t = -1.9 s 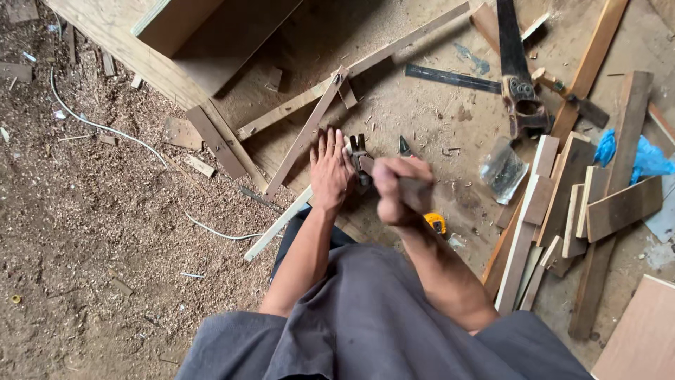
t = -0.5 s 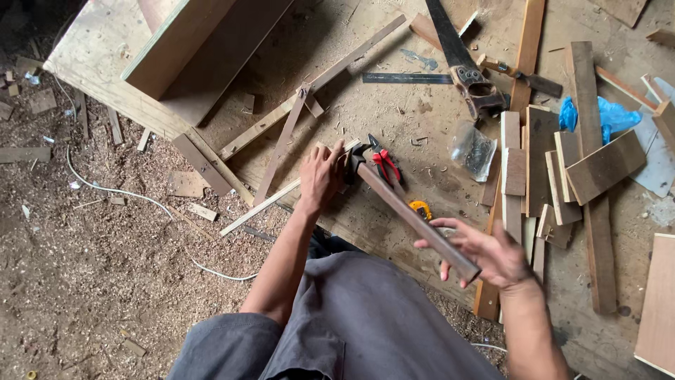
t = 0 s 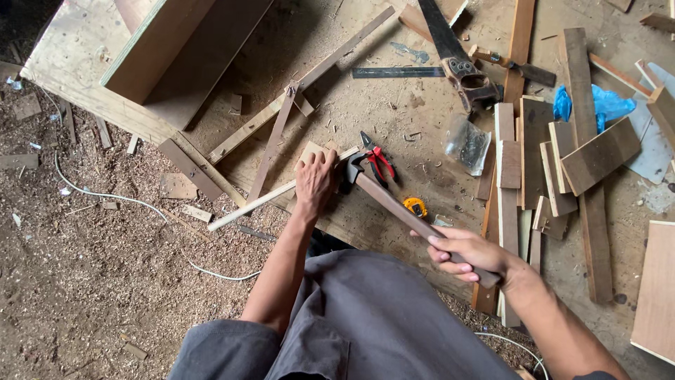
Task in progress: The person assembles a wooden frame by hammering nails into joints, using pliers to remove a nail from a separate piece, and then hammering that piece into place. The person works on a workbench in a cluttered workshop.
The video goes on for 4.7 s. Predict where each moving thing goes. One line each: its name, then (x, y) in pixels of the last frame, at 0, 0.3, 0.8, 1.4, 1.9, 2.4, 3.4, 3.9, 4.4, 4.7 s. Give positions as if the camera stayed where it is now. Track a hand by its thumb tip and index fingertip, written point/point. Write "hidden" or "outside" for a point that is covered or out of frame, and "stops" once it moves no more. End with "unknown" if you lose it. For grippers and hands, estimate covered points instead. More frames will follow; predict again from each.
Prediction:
claw hammer with wooden handle: (413, 220) (402, 203) (384, 188) (361, 158) (365, 148) (373, 151) (367, 146) (365, 139) (371, 142) (380, 142)
long pale wooden strip: (283, 190) (287, 193) (297, 199) (282, 205) (278, 200) (289, 196) (287, 187) (283, 189) (285, 184) (283, 191)
left hand: (330, 162)/(330, 147) (325, 152)/(328, 136) (332, 144)/(326, 149) (328, 160)/(299, 146) (317, 152)/(307, 135) (326, 140)/(313, 120) (320, 130)/(318, 123) stops
right hand: (431, 241)/(410, 235) (419, 243)/(412, 225) (394, 220)/(402, 198) (365, 180)/(374, 159) (360, 152)/(368, 137) (370, 159)/(371, 160) (369, 159)/(373, 161) (369, 156)/(375, 153) (365, 157)/(370, 153) (374, 147)/(379, 152)

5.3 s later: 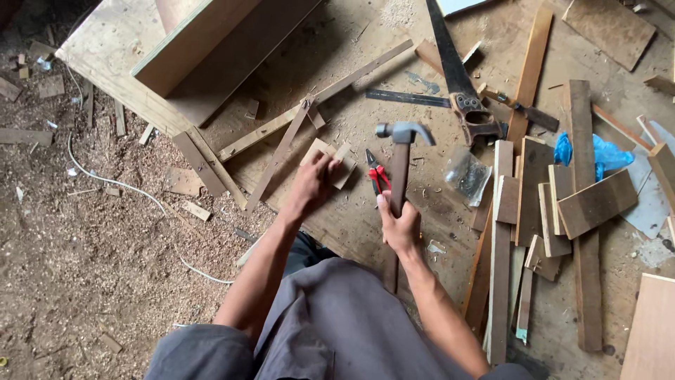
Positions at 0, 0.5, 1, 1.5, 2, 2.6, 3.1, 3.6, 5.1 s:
claw hammer with wooden handle: (399, 193) (383, 182) (389, 197) (414, 176) (404, 197) (409, 156) (376, 137) (377, 128) (391, 137)
long pale wooden strip: (287, 211) (292, 213) (273, 216) (273, 205) (288, 213) (287, 197) (289, 202) (289, 202) (336, 163)
short flat light wood block: (305, 196) (305, 196) (305, 196) (305, 196) (305, 196) (305, 196) (310, 191) (315, 189) (330, 149)
left hand: (336, 162)/(338, 153) (353, 190)/(344, 188) (316, 161)/(311, 164) (319, 163)/(314, 148) (333, 172)/(343, 161) (352, 171)/(327, 143) (348, 191)/(341, 160) (345, 190)/(345, 168) (340, 170)/(326, 145)
right hand: (381, 196)/(382, 196) (366, 184)/(368, 194) (384, 192)/(387, 173) (402, 180)/(391, 185) (387, 188)/(388, 185) (402, 149)/(413, 143) (361, 115)/(371, 113) (363, 107)/(371, 106) (381, 111)/(387, 112)

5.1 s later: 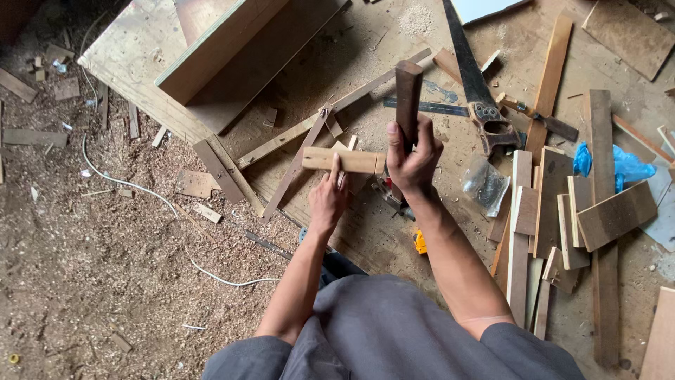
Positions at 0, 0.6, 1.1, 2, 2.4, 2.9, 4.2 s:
claw hammer with wooden handle: (404, 148) (407, 148) (408, 154) (336, 111) (323, 97) (289, 76) (313, 102)
long pale wooden strip: (344, 169) (367, 209) (371, 203) stops
short flat light wood block: (343, 160) (329, 166) (339, 160) (326, 157) (334, 161) (333, 163) (337, 167)
left hand: (348, 177)/(334, 152) (340, 178)/(314, 169) (346, 178)/(313, 138) (354, 179)/(332, 140) (344, 177)/(336, 151) (347, 180)/(338, 153) (335, 174)/(332, 167)
right hand: (394, 122)/(400, 122) (393, 129)/(407, 128) (395, 142)/(407, 137) (322, 95)/(328, 92) (304, 81)/(311, 75) (270, 59)/(278, 58) (285, 66)/(295, 88)

